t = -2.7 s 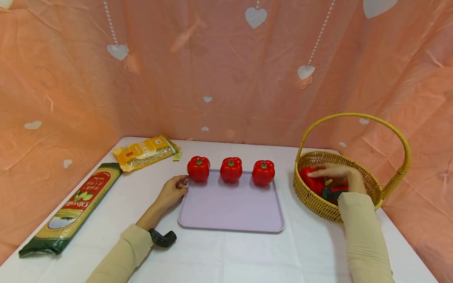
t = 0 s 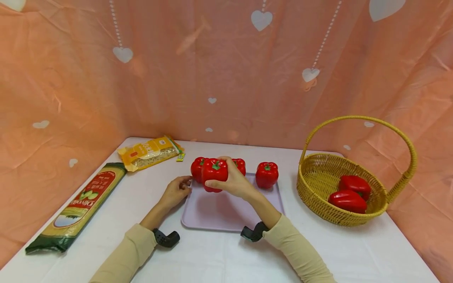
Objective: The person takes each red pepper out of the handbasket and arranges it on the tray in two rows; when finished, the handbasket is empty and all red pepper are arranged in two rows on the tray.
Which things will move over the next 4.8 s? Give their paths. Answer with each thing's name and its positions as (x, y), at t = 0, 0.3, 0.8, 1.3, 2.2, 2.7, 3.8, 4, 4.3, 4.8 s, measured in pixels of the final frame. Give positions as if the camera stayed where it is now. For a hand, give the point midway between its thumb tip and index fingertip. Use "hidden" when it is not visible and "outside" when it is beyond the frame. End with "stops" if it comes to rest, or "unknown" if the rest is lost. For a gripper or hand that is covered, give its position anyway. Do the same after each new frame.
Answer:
red bell pepper: (214, 175) (210, 179) (207, 185) (205, 188) (203, 192) (199, 193) stops
right hand: (210, 170) (206, 175) (201, 183) (201, 187) (205, 189) (201, 191) (246, 161) (273, 155) (309, 149) (329, 154)

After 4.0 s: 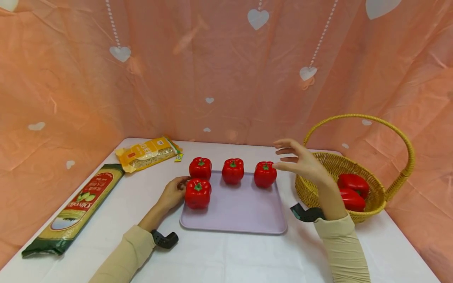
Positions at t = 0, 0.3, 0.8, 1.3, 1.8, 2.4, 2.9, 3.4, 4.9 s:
red bell pepper: (352, 185) (352, 185) (352, 185) (352, 185) (352, 185) (354, 185) (351, 181) (345, 164) (260, 169)
right hand: (272, 155) (307, 148) (327, 153) (338, 155) (344, 165) (341, 177) (343, 176) (342, 162) (257, 163)

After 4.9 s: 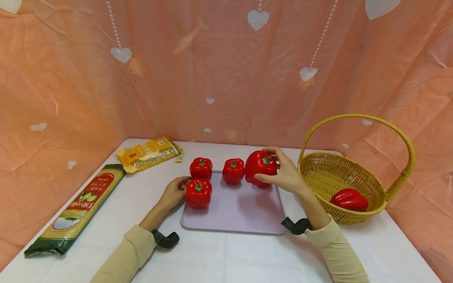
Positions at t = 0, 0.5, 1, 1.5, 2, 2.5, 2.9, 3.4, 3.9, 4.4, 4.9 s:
red bell pepper: (260, 169) (241, 181) (235, 189) (233, 191) stops
right hand: (257, 163) (235, 178) (229, 185) (227, 188) (228, 189) (227, 190) (228, 190) (248, 172) (298, 150) (325, 149) (336, 163)

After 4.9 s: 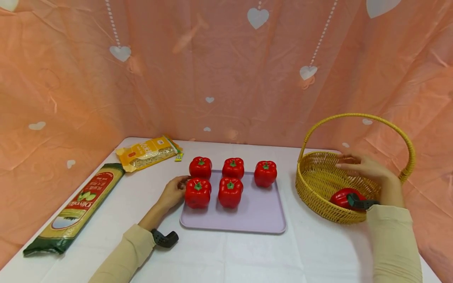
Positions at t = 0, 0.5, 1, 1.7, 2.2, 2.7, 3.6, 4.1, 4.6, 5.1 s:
red bell pepper: (348, 199) (348, 199) (348, 199) (346, 195) (341, 180) (333, 169) (284, 180) (272, 184) (268, 189) (265, 192)
right hand: (336, 162) (336, 174) (333, 189) (334, 187) (337, 172) (324, 164) (278, 177) (264, 181) (259, 187) (256, 192)

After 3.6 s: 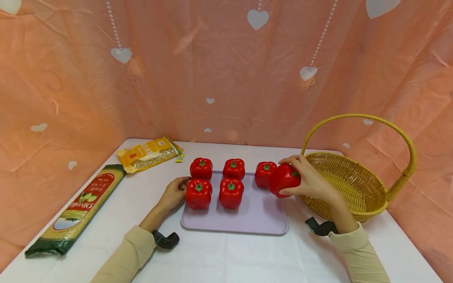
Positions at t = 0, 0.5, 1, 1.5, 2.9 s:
red bell pepper: (285, 181) (273, 185) (269, 190) (266, 193) (267, 194)
right hand: (278, 178) (264, 182) (260, 188) (256, 193) (268, 193)

